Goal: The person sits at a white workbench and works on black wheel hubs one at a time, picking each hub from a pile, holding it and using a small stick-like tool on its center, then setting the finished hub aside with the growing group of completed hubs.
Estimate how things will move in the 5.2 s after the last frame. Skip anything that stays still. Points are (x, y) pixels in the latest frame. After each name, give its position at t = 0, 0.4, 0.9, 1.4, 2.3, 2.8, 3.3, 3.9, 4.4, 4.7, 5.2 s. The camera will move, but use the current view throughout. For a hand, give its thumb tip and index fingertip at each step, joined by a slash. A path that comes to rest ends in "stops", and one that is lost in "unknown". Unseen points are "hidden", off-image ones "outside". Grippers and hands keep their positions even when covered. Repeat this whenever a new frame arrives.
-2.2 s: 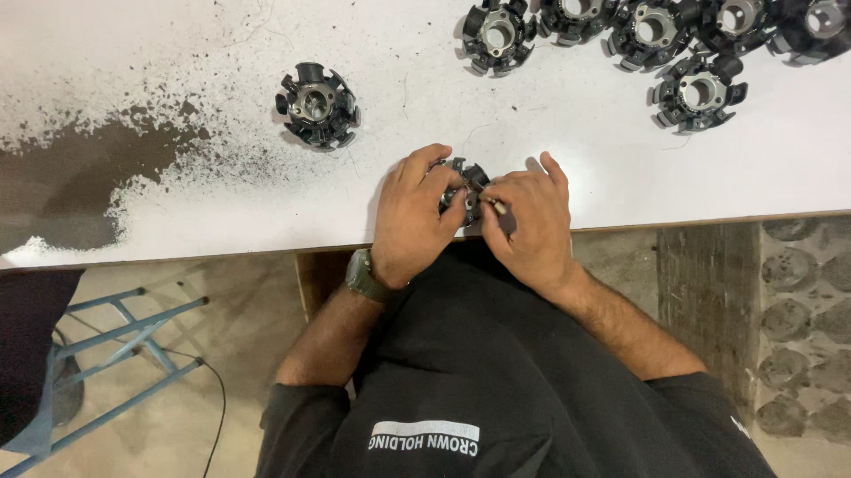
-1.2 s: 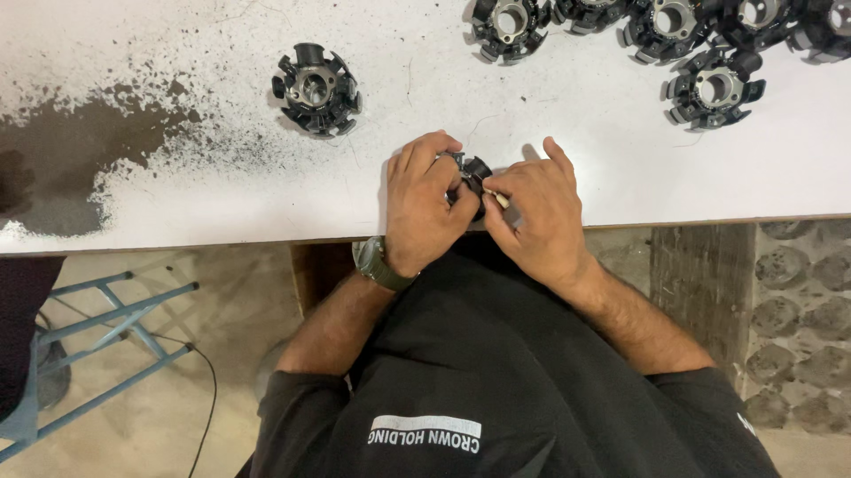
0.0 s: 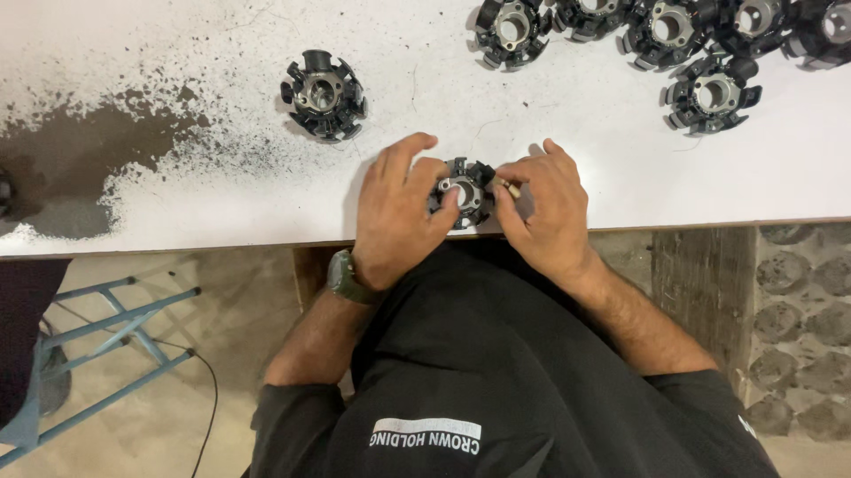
small wooden-handled blade tool: (508, 187) (505, 185) (504, 183) (495, 201) (485, 198) (630, 120) (548, 182) (504, 209) (505, 210) (502, 214) (496, 209)
black hub with silver center: (461, 194) (461, 191) (463, 193) (467, 196) (469, 198) (621, 91) stops
black hub with silver center: (320, 92) (320, 92) (320, 92) (320, 92) (320, 92) (321, 92) (451, 195) (464, 196) stops
left hand: (450, 196)/(440, 177) (456, 188)/(446, 176) (445, 186)/(448, 177) (451, 186)/(451, 175) (454, 200)/(455, 188) (357, 122)/(274, 61) (451, 224)/(467, 132) (468, 201)/(464, 186) (468, 205)/(467, 181) (463, 200)/(463, 185) (473, 205)/(469, 193)
right hand: (501, 187)/(505, 175) (494, 187)/(497, 175) (491, 184)/(494, 173) (482, 202)/(485, 189) (480, 198)/(478, 189) (618, 121)/(629, 118) (549, 192)/(560, 176) (496, 211)/(502, 196) (495, 210)/(500, 195) (494, 213)/(497, 200) (489, 208)/(492, 197)

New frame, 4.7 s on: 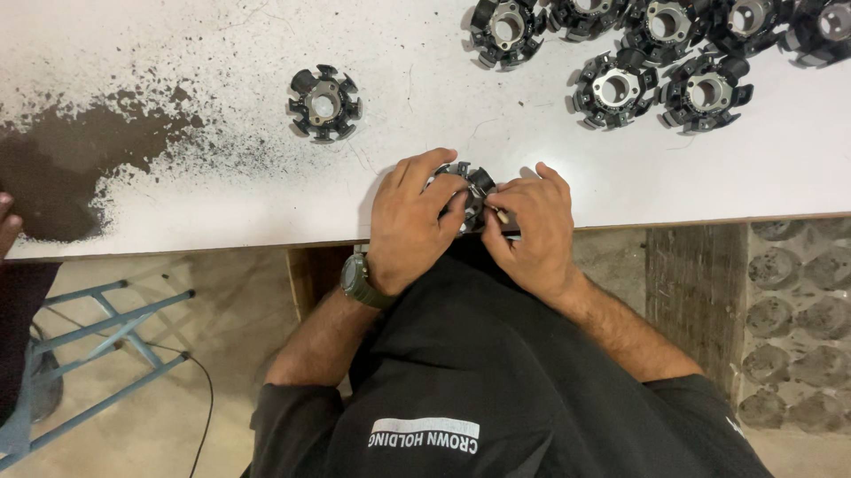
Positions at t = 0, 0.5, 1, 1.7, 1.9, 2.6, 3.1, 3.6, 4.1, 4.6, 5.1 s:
small wooden-handled blade tool: (499, 212) (492, 208) (494, 214) (503, 207) (500, 201) (498, 198) (499, 192) (497, 188) (490, 204) (487, 211) (513, 191)
black hub with silver center: (459, 198) (459, 199) (459, 199) (455, 201) (456, 201) (455, 200) (458, 200) (459, 198) (464, 200) (465, 201) (497, 189)
left hand: (459, 200)/(459, 184) (469, 204)/(465, 192) (460, 198)/(455, 196) (437, 193)/(427, 184) (458, 203)/(445, 182) (460, 201)/(448, 178) (449, 188)/(447, 171) (455, 196)/(456, 183) (449, 189)/(452, 175) (445, 200)/(446, 186) (456, 210)/(458, 200)
right hand: (490, 212)/(493, 198) (485, 207)/(488, 196) (487, 212)/(490, 200) (496, 204)/(502, 195) (491, 198)/(497, 187) (485, 197)/(490, 187) (486, 194)/(492, 183) (484, 190)/(490, 178) (479, 204)/(482, 191) (477, 208)/(480, 198) (506, 183)/(507, 174)

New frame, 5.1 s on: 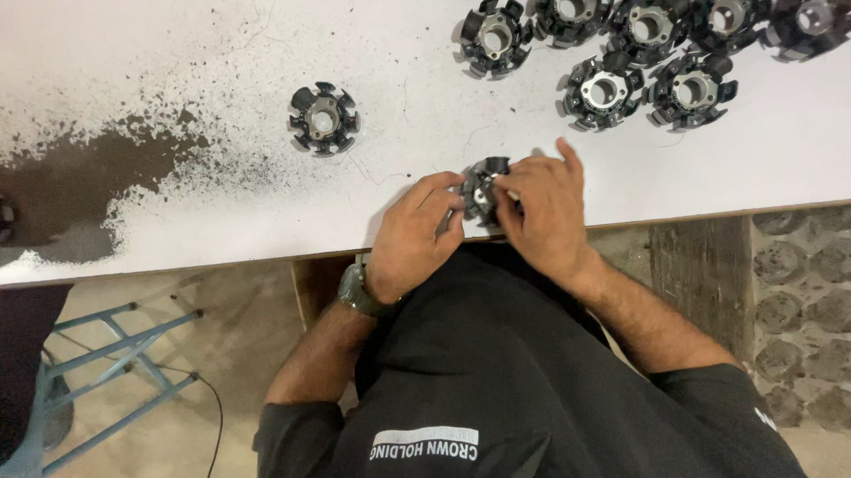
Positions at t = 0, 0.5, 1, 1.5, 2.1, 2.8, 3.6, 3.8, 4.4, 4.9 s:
small wooden-handled blade tool: (509, 194) (647, 61) (584, 134) (499, 187) (505, 196) (499, 209) (494, 208) (495, 211) (505, 206) (500, 194)
black hub with silver center: (493, 193) (622, 74) (642, 44) stops
black hub with silver center: (323, 119) (323, 119) (401, 149) (459, 199) (466, 201) (462, 203) stops
left hand: (455, 215)/(456, 205) (266, 191)/(236, 172) (423, 179)/(383, 98) (471, 205)/(453, 192) (465, 214)/(472, 186) (460, 200)/(459, 188) (464, 202)/(453, 204) (464, 202)/(455, 201) (439, 193)/(426, 185) (458, 196)/(450, 184)
right hand: (503, 187)/(503, 178) (632, 58)/(646, 51) (585, 136)/(596, 125) (491, 190)/(497, 178) (497, 196)/(504, 182) (489, 208)/(491, 195) (484, 209)/(489, 196) (487, 210)/(487, 197) (496, 203)/(502, 191) (490, 196)/(493, 186)

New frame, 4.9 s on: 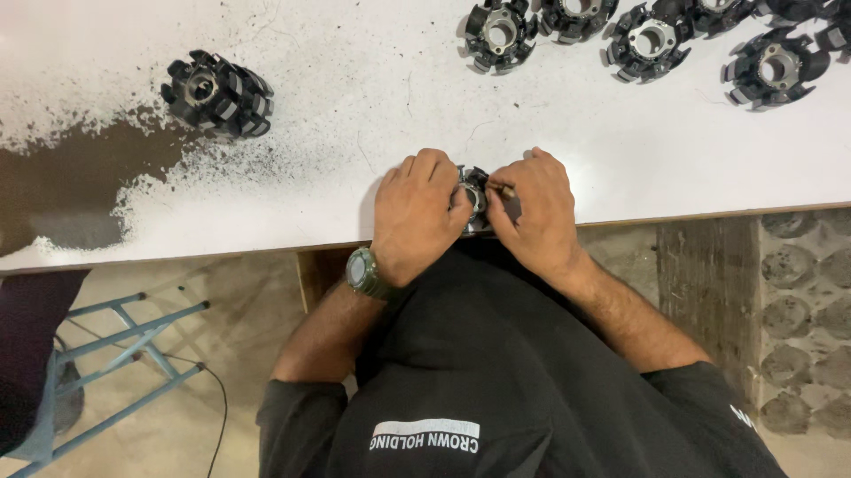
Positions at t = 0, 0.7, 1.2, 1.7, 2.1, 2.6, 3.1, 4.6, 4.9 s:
small wooden-handled blade tool: (503, 190) (502, 184) (494, 207) (492, 211) (492, 212) (677, 116) (599, 163) (502, 205) (496, 203)
black hub with silver center: (463, 200) (466, 202) (467, 204) (465, 204) (471, 206) (651, 119) (696, 92) stops
black hub with silver center: (201, 89) (201, 89) (201, 89) (201, 89) (201, 89) (201, 89) (233, 94) (461, 195) (462, 194)
black hub with silver center: (223, 100) (223, 100) (223, 100) (223, 100) (223, 100) (223, 100) (255, 109) (258, 126) (258, 126)
black hub with silver center: (242, 108) (242, 108) (242, 108) (242, 108) (242, 108) (242, 108) (270, 121) (275, 141) (275, 141)
left hand: (460, 191)/(452, 179) (458, 202)/(459, 188) (453, 194)/(451, 185) (446, 202)/(446, 193) (457, 210)/(454, 202) (317, 156)/(288, 132) (284, 144)/(206, 37) (464, 197)/(461, 184) (467, 203)/(465, 189)
right hand: (492, 191)/(495, 182) (488, 189)/(491, 177) (485, 208)/(486, 195) (480, 207)/(483, 198) (484, 207)/(483, 197) (672, 125)/(680, 114) (600, 168)/(610, 162) (494, 204)/(495, 193) (491, 203)/(492, 192)

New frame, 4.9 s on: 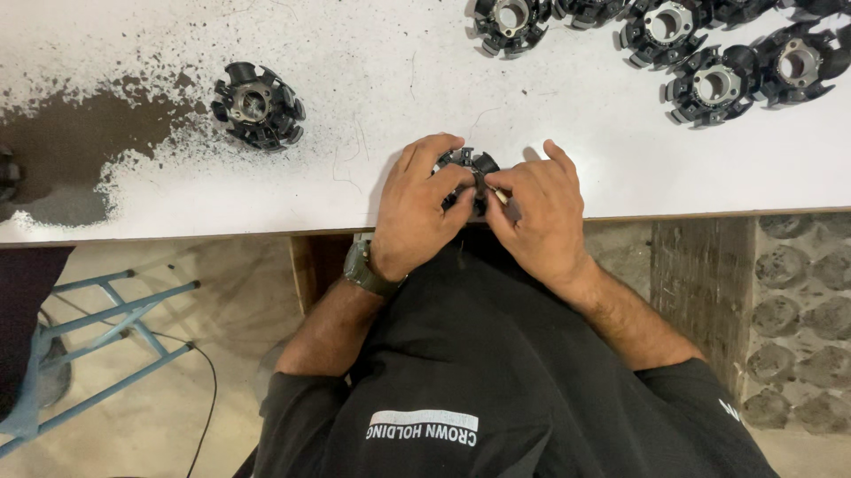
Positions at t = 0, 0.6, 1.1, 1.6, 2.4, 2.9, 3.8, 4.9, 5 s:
small wooden-handled blade tool: (497, 194) (501, 192) (497, 196) (504, 184) (501, 198) (497, 202) (498, 203) (544, 171) (538, 171)
black hub with silver center: (464, 183) (468, 185) (467, 184) (463, 187) (472, 193) (471, 194) (482, 201) (592, 67) (592, 67)
black hub with silver center: (251, 102) (251, 102) (251, 102) (251, 102) (251, 102) (251, 102) (251, 102) (472, 186) (475, 183)
left hand: (468, 193)/(466, 179) (470, 184)/(462, 178) (470, 184)/(463, 178) (460, 175)/(458, 154) (460, 181)/(460, 162) (451, 189)/(449, 178) (469, 203)/(467, 192) (496, 222)/(492, 116) (495, 217)/(479, 134)
right hand: (492, 193)/(494, 182) (493, 192)/(496, 182) (496, 191)/(491, 184) (497, 181)/(501, 174) (490, 197)/(492, 186) (486, 199)/(490, 188) (497, 200)/(494, 195) (546, 180)/(560, 166) (538, 179)/(550, 163)

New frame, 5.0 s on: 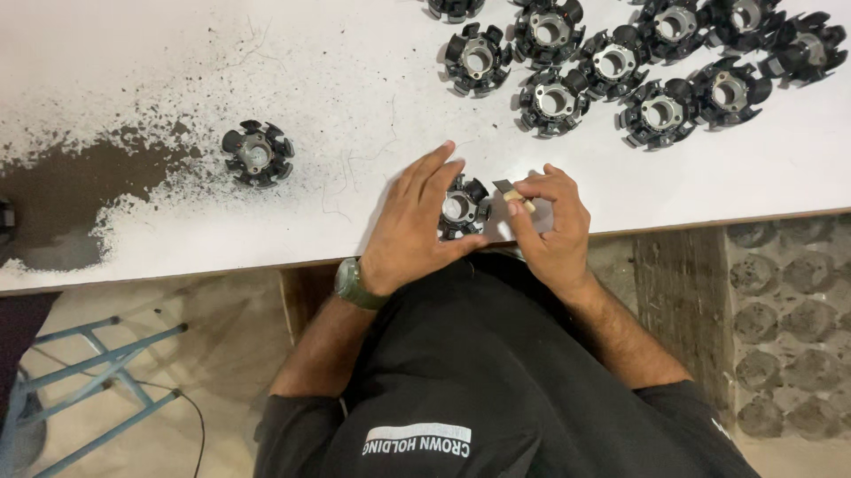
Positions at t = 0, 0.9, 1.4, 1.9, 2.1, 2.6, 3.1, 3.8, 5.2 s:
small wooden-handled blade tool: (513, 195) (494, 213) (485, 217) (487, 213) (488, 212) (495, 216) (489, 214) (488, 214) (493, 191)
left hand: (478, 240)/(456, 165) (464, 211)/(459, 191) (455, 212)/(455, 201) (464, 201)/(457, 198) (459, 204)/(455, 197) (461, 204)/(457, 197) (461, 204)/(456, 199) (458, 204)/(451, 202) (442, 204)/(448, 190)
right hand: (514, 203)/(523, 187) (486, 215)/(493, 201) (481, 217)/(482, 205) (480, 212)/(484, 202) (479, 213)/(485, 200) (487, 214)/(494, 203) (484, 214)/(487, 203) (482, 212)/(481, 201) (482, 195)/(485, 185)

